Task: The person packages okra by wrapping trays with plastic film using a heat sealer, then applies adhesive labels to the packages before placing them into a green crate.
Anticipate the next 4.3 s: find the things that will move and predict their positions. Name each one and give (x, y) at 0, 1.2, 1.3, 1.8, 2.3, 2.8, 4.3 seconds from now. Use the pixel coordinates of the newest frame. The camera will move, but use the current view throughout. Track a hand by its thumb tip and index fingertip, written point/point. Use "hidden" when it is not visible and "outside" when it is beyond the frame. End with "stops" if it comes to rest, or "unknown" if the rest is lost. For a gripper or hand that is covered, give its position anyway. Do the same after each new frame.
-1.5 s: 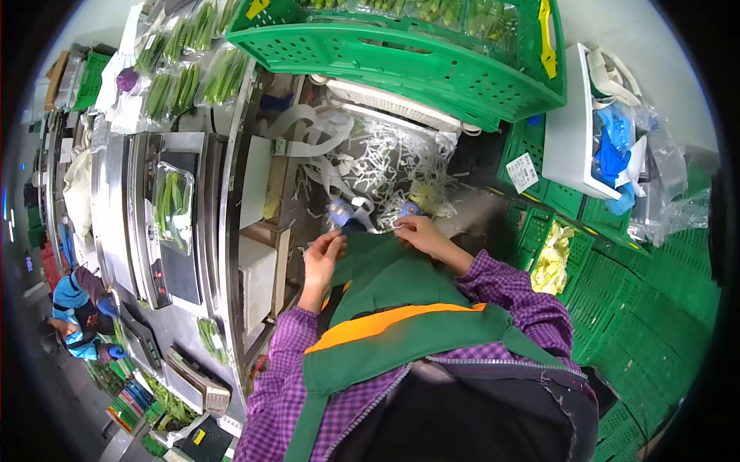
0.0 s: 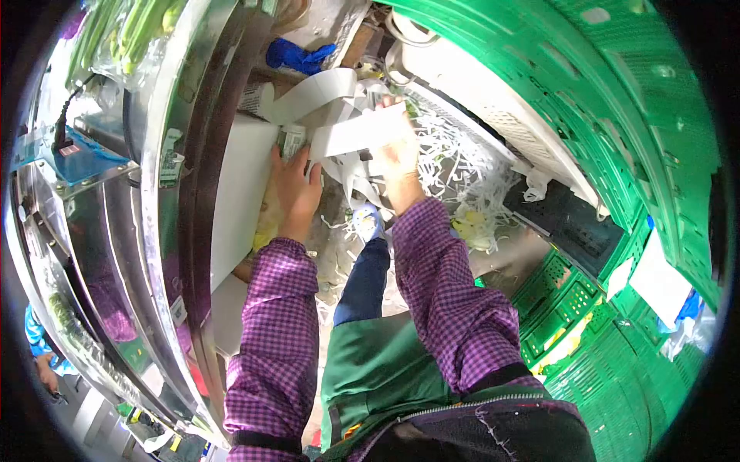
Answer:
green-printed label strip: (350, 134) (355, 222) (358, 260) (384, 263) (372, 317) (304, 227) hidden
left hand: (315, 163)/(306, 145) (351, 213)/(347, 208) (344, 245)/(345, 239) (388, 273)/(392, 262) (371, 271)/(369, 270) (284, 210)/(299, 210) (304, 245)/(309, 240)
right hand: (404, 118)/(397, 103) (374, 228)/(370, 167) (390, 230)/(377, 194) (378, 212)/(374, 180) (373, 254)/(371, 251) (403, 145)/(410, 126) (346, 9)/(352, 3)

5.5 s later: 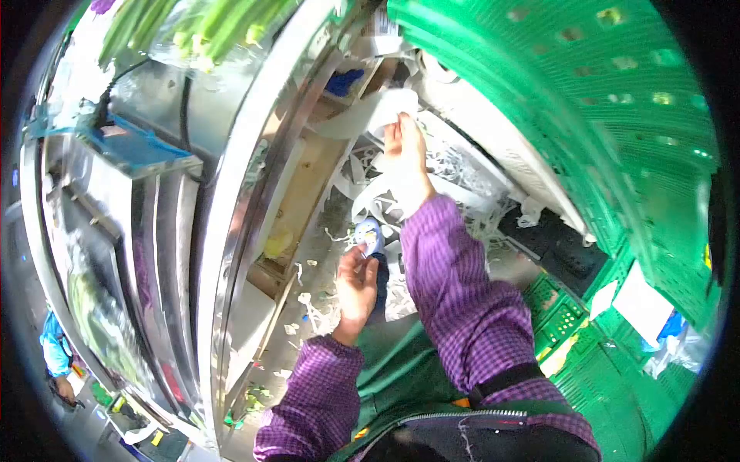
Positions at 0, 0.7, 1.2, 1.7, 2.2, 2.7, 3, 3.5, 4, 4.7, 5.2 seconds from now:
long white label strip: (376, 110) (562, 315) (557, 352) (556, 266) (576, 360) (590, 456) hidden outside outside outside outside
left hand: (376, 262)/(367, 246) (460, 334)/(461, 321) (374, 247)/(335, 214) (338, 137)/(314, 112) (358, 176)/(352, 140) (551, 337)/(572, 298) outside/(606, 460) outside unknown
right hand: (405, 118)/(405, 118) (519, 333)/(545, 261) (608, 343)/(612, 326) (634, 374)/(634, 364) (642, 390)/(652, 374) unknown

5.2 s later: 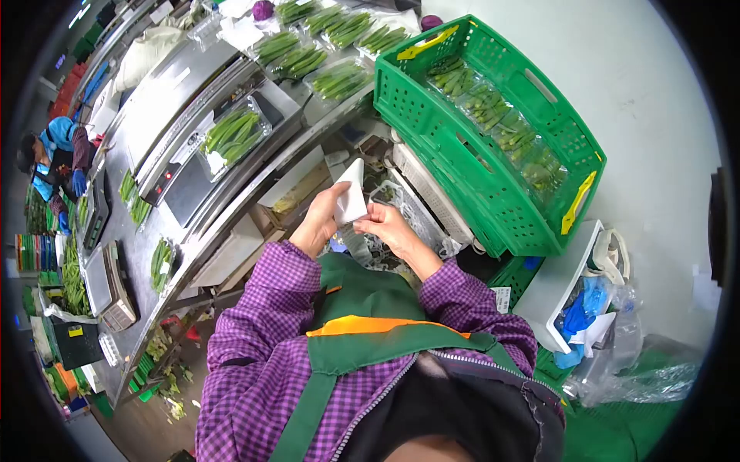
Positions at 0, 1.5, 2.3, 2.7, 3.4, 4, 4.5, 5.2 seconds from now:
long white label strip: (350, 194) (399, 150) (405, 139) (414, 107) (414, 121) (427, 138) (433, 104) (397, 114)
white printed label: hidden (473, 101) (440, 128) stops
white printed label: hidden hidden hidden hidden (470, 109) (507, 193) stops
left hand: (344, 184)/(352, 186) (381, 133)/(396, 142) (396, 138)/(403, 152) (399, 103)/(410, 110) (398, 95)/(410, 108) (420, 134)/(424, 145) (415, 95)/(427, 104) (373, 103)/(386, 109)
right hand: (357, 225)/(357, 217) (479, 101)/(477, 101) (448, 129)/(452, 131) (436, 117)/(429, 96) (489, 116)/(488, 112) (511, 195)/(514, 199) (450, 120)/(442, 101) (474, 69)/(474, 68)

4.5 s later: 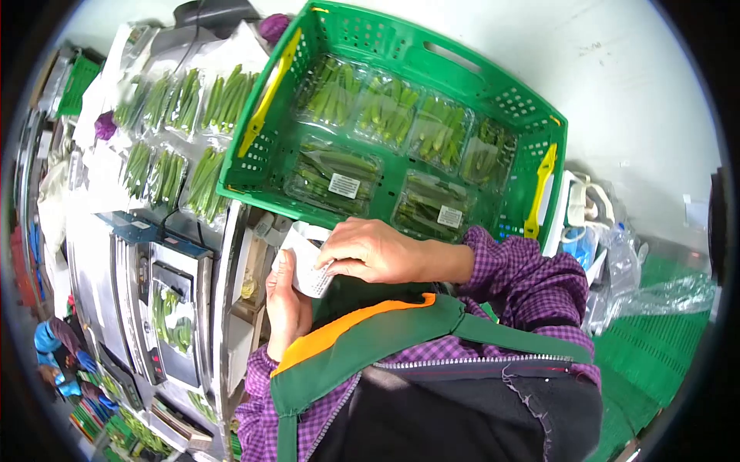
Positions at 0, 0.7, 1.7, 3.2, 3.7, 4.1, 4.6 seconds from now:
long white label strip: (308, 259) (280, 268) (304, 275) (320, 274) (323, 269) (316, 272) (358, 290)
white printed label: hidden (347, 99) (345, 78) stops
white printed label: hidden hidden (323, 292) (403, 98) stops
white printed label: hidden hidden hidden hidden (345, 291) (422, 159) (453, 117)
left hand: (282, 255)/(303, 244) (250, 281)/(267, 266) (283, 276)/(298, 260) (304, 279)/(312, 265) (297, 279)/(307, 263) (276, 288)/(289, 269) (346, 310)/(358, 296)
right hand: (338, 282)/(316, 263) (348, 89)/(346, 84) (335, 283)/(311, 274) (369, 138)/(362, 122) (352, 284)/(345, 278) (430, 149)/(426, 144) (455, 120)/(453, 104)

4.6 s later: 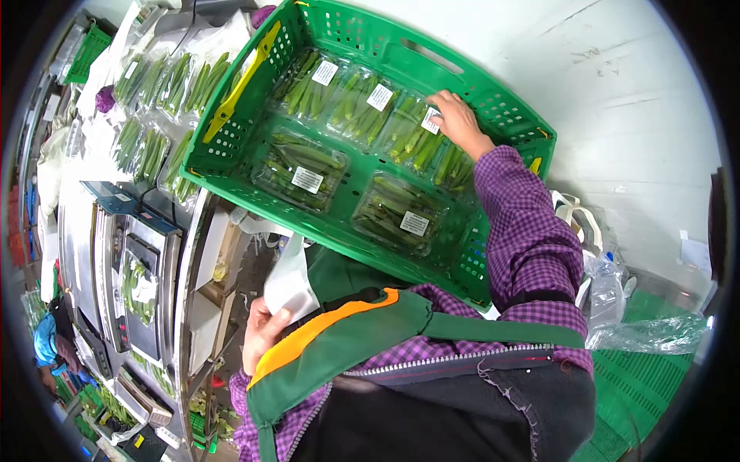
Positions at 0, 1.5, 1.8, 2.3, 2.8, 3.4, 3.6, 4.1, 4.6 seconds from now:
long white label strip: (290, 284) (262, 289) (272, 294) (246, 289) (189, 335) (179, 377) (182, 377) (171, 376) (187, 400)
left hand: (273, 302)/(293, 291) (232, 282)/(254, 278) (240, 291)/(269, 287) (236, 288)/(250, 277) (187, 337)/(195, 322) (174, 380)/(179, 368) (182, 383)/(188, 373) (168, 375)/(172, 364) (189, 400)/(188, 389)
right hand: (432, 122)/(431, 106) (488, 144)/(489, 135) (475, 142)/(482, 154) (287, 217)/(275, 206) (198, 337)/(191, 335) (134, 294)/(130, 286) (135, 298)/(125, 296) (174, 377)/(167, 375) (176, 396)/(174, 396)

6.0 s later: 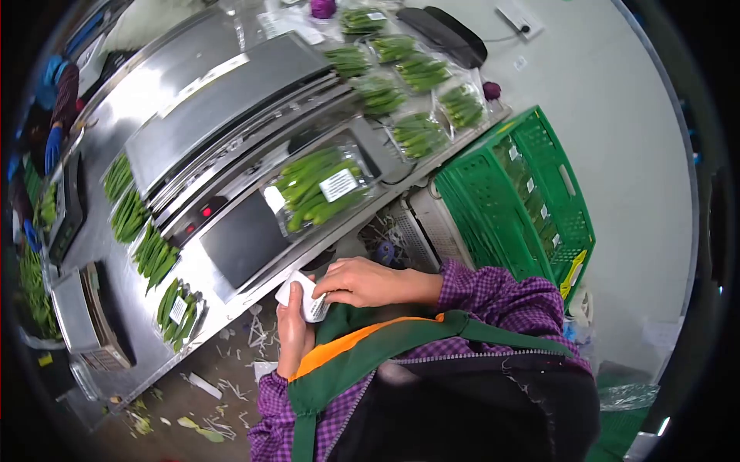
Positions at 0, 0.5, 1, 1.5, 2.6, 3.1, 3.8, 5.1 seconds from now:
long white label strip: (303, 297) (456, 186) (434, 191) (428, 172) (436, 161) (414, 158) (407, 139) (412, 140)
white printed label: (317, 307) (398, 185) (440, 123) stops
white printed label: hidden hidden hidden hidden hidden hidden (441, 106) (390, 29)
left hand: (293, 284)/(309, 278) (441, 175)/(447, 178) (422, 171)/(436, 185) (421, 163)/(428, 171) (416, 143)/(432, 152) (401, 147)/(408, 149) (389, 135)/(397, 138) (390, 134)/(400, 137)
right hand: (331, 303)/(318, 293) (484, 198)/(483, 191) (440, 122)/(440, 122) (434, 131)/(434, 124) (393, 85)/(394, 84) (399, 95)/(390, 90) (428, 134)/(422, 131) (431, 133)/(417, 130)

